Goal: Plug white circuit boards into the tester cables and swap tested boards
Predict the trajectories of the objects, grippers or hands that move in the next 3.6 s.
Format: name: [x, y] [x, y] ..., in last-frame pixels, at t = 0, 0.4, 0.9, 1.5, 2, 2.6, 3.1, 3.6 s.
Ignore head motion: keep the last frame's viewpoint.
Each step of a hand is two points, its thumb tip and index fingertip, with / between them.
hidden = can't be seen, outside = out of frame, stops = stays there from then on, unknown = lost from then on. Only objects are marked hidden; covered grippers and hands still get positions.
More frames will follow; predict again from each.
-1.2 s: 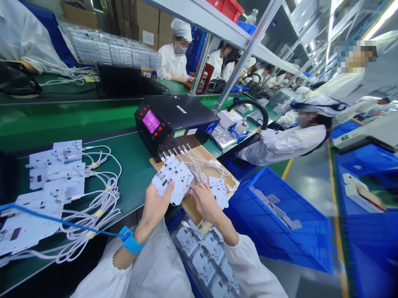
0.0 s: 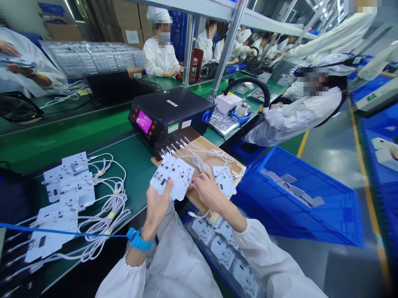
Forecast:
stack of white circuit boards: [173, 175] [169, 174] [180, 170] [194, 165] [196, 167] [194, 172] stops
white circuit board: [225, 180] [225, 180] [225, 180] [222, 181] [211, 173] [198, 175] [200, 175] hidden
white tester cable: [200, 164] [200, 165] [210, 181] [210, 181] hidden hidden hidden hidden
left hand: [172, 178]/[167, 171] [169, 175]/[164, 168] [180, 171]/[175, 163] [194, 165]/[190, 159] [198, 167]/[194, 162] [202, 173]/[196, 165] [201, 172]/[195, 162] [196, 169]/[192, 162]
right hand: [190, 185]/[188, 186] [191, 186]/[186, 178] [223, 170]/[211, 168] [218, 177]/[218, 176] [210, 165]/[214, 168] [201, 171]/[204, 174] [202, 168]/[207, 174] [215, 181]/[218, 186]

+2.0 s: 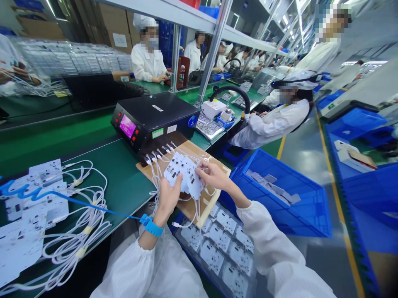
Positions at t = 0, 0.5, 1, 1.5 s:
white circuit board: [196, 178] [184, 180] [185, 181] hidden
right hand: [195, 170]/[199, 173] [187, 176]/[190, 179] [188, 173]/[193, 179] [201, 185]/[204, 190]

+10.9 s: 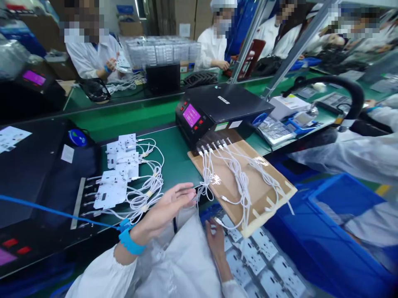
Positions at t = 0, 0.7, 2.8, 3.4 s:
left hand: [194, 193]/[194, 186] [187, 193]/[188, 188] outside unknown
right hand: [207, 223]/[210, 220] [189, 208]/[184, 206] outside outside

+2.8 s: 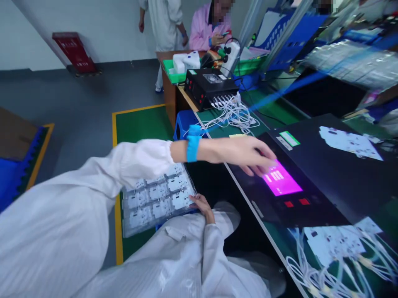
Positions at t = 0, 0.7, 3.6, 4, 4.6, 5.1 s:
clear plastic tray: [157, 197] [144, 224] hidden hidden hidden outside
white circuit board: hidden [151, 172] hidden outside hidden hidden
white circuit board: [174, 170] [187, 168] hidden hidden hidden hidden
white circuit board: [178, 183] [189, 194] hidden hidden hidden outside
white circuit board: [182, 199] [191, 232] hidden hidden hidden outside
left hand: [277, 171]/[278, 171] [158, 147]/[169, 138] outside unknown
right hand: [190, 194]/[191, 194] [209, 235]/[207, 215] unknown

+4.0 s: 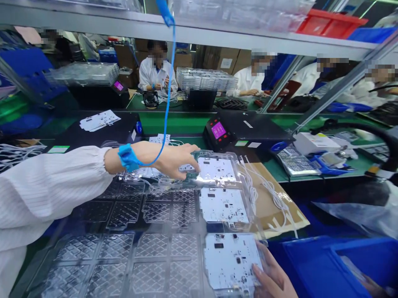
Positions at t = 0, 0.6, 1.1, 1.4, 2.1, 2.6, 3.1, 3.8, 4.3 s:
clear plastic tray: hidden hidden [154, 220] [153, 219] [154, 212] [151, 215] [151, 215] [168, 174] [163, 174]
white circuit board: hidden [219, 171] [225, 171] [228, 171] [232, 166] hidden hidden hidden hidden
white circuit board: hidden hidden [215, 203] [216, 202] [214, 197] [212, 189] [230, 203] hidden hidden
white circuit board: hidden hidden [222, 255] [222, 254] [221, 246] [218, 251] [221, 247] [238, 237] [218, 209]
left hand: [183, 176]/[199, 172] [217, 171]/[221, 168] [222, 177]/[227, 175] [223, 176]/[234, 175] [233, 172]/[238, 171] [238, 208]/[241, 212] [244, 211]/[245, 206] [274, 232]/[264, 224] [247, 241]/[248, 230]

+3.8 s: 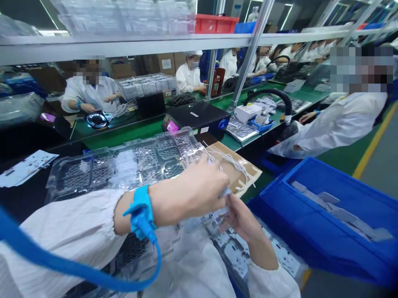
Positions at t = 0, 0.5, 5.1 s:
white circuit board: [202, 214] [189, 198] [162, 145]
left hand: [222, 195]/[218, 193] [216, 212]/[216, 203] [168, 139]/[165, 133]
right hand: [225, 193]/[212, 187] [222, 187]/[206, 185] [197, 230]/[198, 225]

